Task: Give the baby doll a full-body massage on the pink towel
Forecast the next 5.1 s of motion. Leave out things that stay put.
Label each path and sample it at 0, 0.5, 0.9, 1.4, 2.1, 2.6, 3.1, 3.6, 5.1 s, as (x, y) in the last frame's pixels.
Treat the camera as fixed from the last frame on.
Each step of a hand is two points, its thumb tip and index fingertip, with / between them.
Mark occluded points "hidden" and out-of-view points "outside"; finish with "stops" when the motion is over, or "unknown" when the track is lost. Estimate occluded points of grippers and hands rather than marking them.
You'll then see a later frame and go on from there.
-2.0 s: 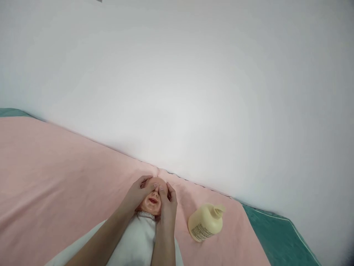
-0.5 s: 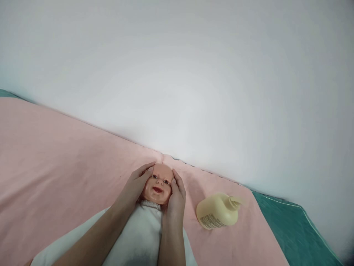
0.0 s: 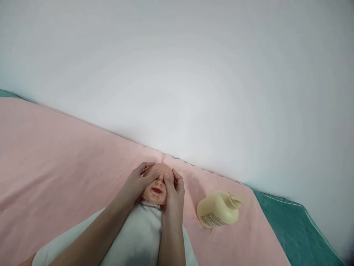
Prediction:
left hand: (160, 169)/(155, 164) (156, 165)/(155, 162) (156, 162)/(156, 165) (158, 168)/(155, 165) (158, 166)/(156, 164) (158, 168)/(155, 164) (154, 163)/(157, 164) (158, 169)/(155, 165) (153, 166)/(156, 164)

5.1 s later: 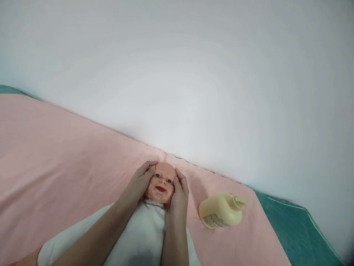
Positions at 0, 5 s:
left hand: (156, 165)/(159, 163) (157, 177)/(153, 162)
right hand: (175, 176)/(175, 169) (171, 183)/(178, 172)

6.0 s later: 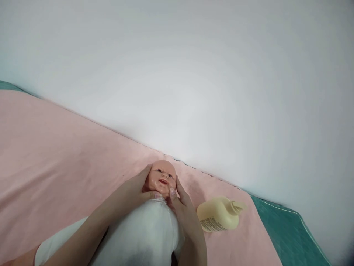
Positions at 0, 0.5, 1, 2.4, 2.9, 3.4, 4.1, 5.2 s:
baby doll in white outfit: (143, 236) (143, 237) (143, 236) (142, 237) (143, 237) (142, 237) (137, 247) (137, 247)
right hand: (172, 185)/(177, 175) (168, 189)/(177, 175) (175, 184)/(177, 175) (165, 188)/(177, 174) (167, 189)/(177, 174) (173, 185)/(178, 175) (174, 197)/(182, 181) (260, 246)/(250, 207)

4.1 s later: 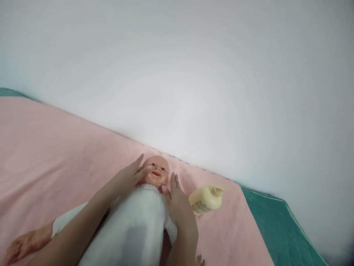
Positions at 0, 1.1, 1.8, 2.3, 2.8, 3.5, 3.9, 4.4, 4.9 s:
baby doll in white outfit: (136, 229) (136, 229) (136, 229) (136, 229) (136, 229) (136, 225) (135, 222) (137, 222) (138, 221)
left hand: (151, 164)/(144, 153) (224, 179)/(220, 180) (214, 177)/(215, 192) (187, 183)/(194, 174) unknown
right hand: (166, 182)/(174, 171) (229, 211)/(227, 187) (224, 207)/(227, 185) (199, 202)/(207, 173) (145, 216)/(128, 186) outside/(90, 265) (125, 240)/(146, 198) outside/(161, 202) outside/(156, 205)

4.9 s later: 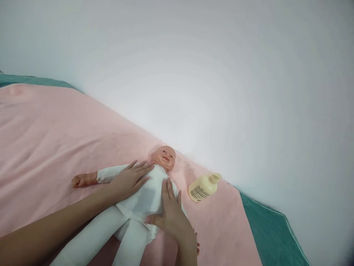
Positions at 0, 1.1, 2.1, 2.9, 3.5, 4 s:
left hand: (149, 178)/(155, 167) (150, 177)/(157, 172) (145, 173)/(149, 164) (144, 170)/(148, 164) (150, 223)/(164, 205) (147, 174)/(151, 163)
right hand: (144, 214)/(164, 180) (150, 195)/(165, 177) (148, 215)/(167, 181) (146, 198)/(165, 177) (150, 223)/(169, 183) (148, 217)/(167, 181)

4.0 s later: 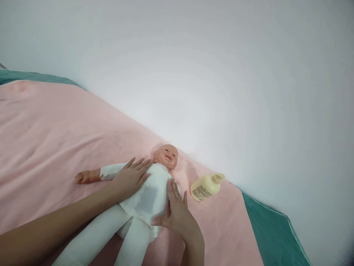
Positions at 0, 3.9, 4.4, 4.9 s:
left hand: (149, 173)/(153, 162) (91, 160)/(94, 160) (86, 160)/(93, 158) unknown
right hand: (150, 215)/(169, 180) (205, 233)/(203, 212) (204, 238)/(203, 230) (204, 217)/(207, 205)

